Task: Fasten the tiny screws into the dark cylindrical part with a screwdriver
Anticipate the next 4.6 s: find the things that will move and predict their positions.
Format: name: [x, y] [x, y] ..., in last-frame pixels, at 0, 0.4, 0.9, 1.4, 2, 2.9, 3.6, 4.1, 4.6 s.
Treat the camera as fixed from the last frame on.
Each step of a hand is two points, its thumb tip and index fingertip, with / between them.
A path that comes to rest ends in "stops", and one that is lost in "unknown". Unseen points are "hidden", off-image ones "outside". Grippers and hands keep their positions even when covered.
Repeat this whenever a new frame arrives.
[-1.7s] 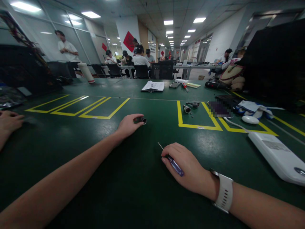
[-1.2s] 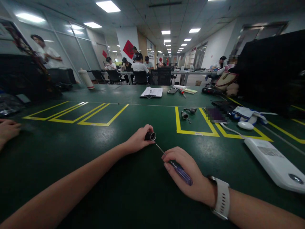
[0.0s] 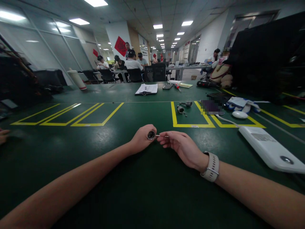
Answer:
purple-handled screwdriver: [167, 136] [171, 138] [172, 140] [166, 139] [166, 138] [169, 139] [169, 142] [174, 142] [171, 145]
right hand: [167, 133]/[159, 135] [165, 138]/[162, 140] [164, 140]/[161, 142] [167, 136]/[164, 138] [167, 137]/[164, 138] [170, 137]/[168, 139] [170, 139]/[167, 143] [170, 139]/[168, 144] [163, 145]/[159, 147]

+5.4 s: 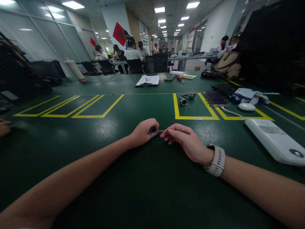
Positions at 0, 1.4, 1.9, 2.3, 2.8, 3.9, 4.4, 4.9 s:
right hand: [169, 131]/[165, 134] [169, 130]/[166, 134] [168, 131]/[165, 135] [173, 130]/[171, 134] [166, 136]/[161, 138] [169, 131]/[165, 136] [170, 130]/[167, 135] [178, 124]/[175, 128]

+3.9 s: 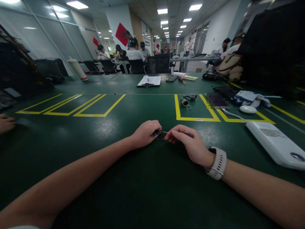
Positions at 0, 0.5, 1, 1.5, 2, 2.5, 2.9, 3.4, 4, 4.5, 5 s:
dark cylindrical part: [156, 133] [156, 133] [154, 128] [158, 136] [158, 135] [158, 135] [159, 134] [160, 138] [168, 143] [169, 147] [168, 147]
purple-handled screwdriver: [177, 134] [171, 133] [178, 127] [176, 126] [176, 126] [183, 130] [205, 160] [208, 166] [201, 176] [196, 181] [195, 182]
left hand: [158, 133]/[159, 135] [158, 133]/[159, 135] [161, 131]/[157, 130] [168, 142]/[163, 137] [184, 177]/[176, 173] [200, 212]/[183, 173] [168, 142]/[168, 134] [169, 147]/[168, 134] [169, 152]/[172, 135] [172, 152]/[174, 140] [170, 149]/[172, 140]
right hand: [171, 131]/[167, 137] [172, 130]/[168, 135] [180, 125]/[177, 129] [178, 125]/[176, 127] [178, 125]/[176, 128] [182, 121]/[181, 129] [191, 144]/[204, 166] [187, 155]/[202, 180] [186, 174]/[184, 176] [180, 172]/[179, 176] [178, 175]/[179, 177]

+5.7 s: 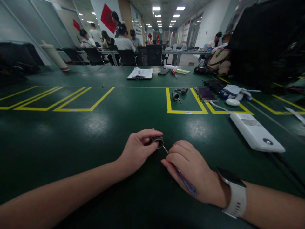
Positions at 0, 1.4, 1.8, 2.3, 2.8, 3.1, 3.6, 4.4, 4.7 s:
purple-handled screwdriver: [180, 172] [181, 172] [185, 176] [181, 171] [184, 172] [184, 171] [183, 172] [192, 159] [191, 148]
left hand: [160, 144]/[163, 135] [161, 144]/[164, 134] [161, 144]/[163, 134] [161, 146]/[165, 135] [160, 145]/[164, 135] [161, 145]/[163, 134] [160, 147]/[164, 135] [157, 150]/[167, 139] [160, 148]/[165, 134]
right hand: [165, 162]/[167, 167] [167, 163]/[167, 170] [169, 165]/[169, 172] [167, 162]/[167, 168] [168, 163]/[169, 170] [168, 162]/[169, 168] [168, 162]/[169, 169] [172, 152]/[180, 163] [174, 143]/[179, 155]

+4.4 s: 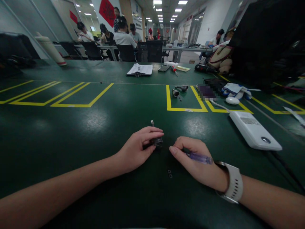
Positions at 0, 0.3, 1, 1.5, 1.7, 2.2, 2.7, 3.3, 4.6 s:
dark cylindrical part: [158, 142] [157, 137] [154, 132] [153, 132] [153, 132] [153, 132] [153, 133] [156, 137] [160, 143]
purple-handled screwdriver: [191, 155] [189, 145] [189, 157] [188, 143] [188, 143] [180, 164] [180, 164] [179, 167] [200, 145]
tiny black screw piece: hidden [162, 141] [162, 141] [162, 141] [162, 141] [160, 140] [158, 134] hidden hidden
left hand: [155, 146]/[166, 136] [158, 145]/[164, 131] [158, 137]/[157, 125] [157, 137]/[156, 125] [157, 137]/[157, 126] [157, 137]/[157, 124] [158, 137]/[157, 125] [159, 140]/[160, 129] [156, 148]/[168, 140]
right hand: [171, 148]/[178, 160] [172, 139]/[178, 152] [173, 148]/[178, 161] [174, 135]/[177, 148] [173, 135]/[177, 149] [165, 155]/[171, 162] [166, 159]/[169, 164] [162, 159]/[168, 165] [181, 136]/[188, 156]

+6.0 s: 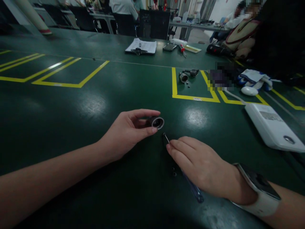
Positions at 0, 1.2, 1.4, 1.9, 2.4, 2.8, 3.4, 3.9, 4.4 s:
dark cylindrical part: [156, 123] [162, 132] [162, 132] [160, 129] [155, 109] [157, 115] [158, 121] [166, 132] [164, 136]
purple-handled screwdriver: [184, 173] [188, 186] [189, 188] [206, 171] [201, 142] [202, 149] [193, 178] [201, 181] [198, 186]
tiny ring-shaped screw piece: [173, 169] [173, 169] [173, 169] [173, 169] [173, 169] [173, 169] [167, 138] [167, 133] hidden
left hand: [159, 131]/[162, 114] [166, 136]/[166, 126] [166, 136]/[167, 126] [165, 135]/[164, 121] [156, 112]/[159, 105] [158, 119]/[160, 107] [164, 126]/[161, 114] [170, 139]/[172, 123] [168, 138]/[172, 128]
right hand: [174, 159]/[165, 153] [177, 162]/[164, 153] [179, 163]/[165, 155] [179, 155]/[168, 153] [180, 150]/[181, 154] [182, 160]/[184, 165] [181, 162]/[171, 159] [181, 158]/[171, 152] [183, 164]/[169, 156]

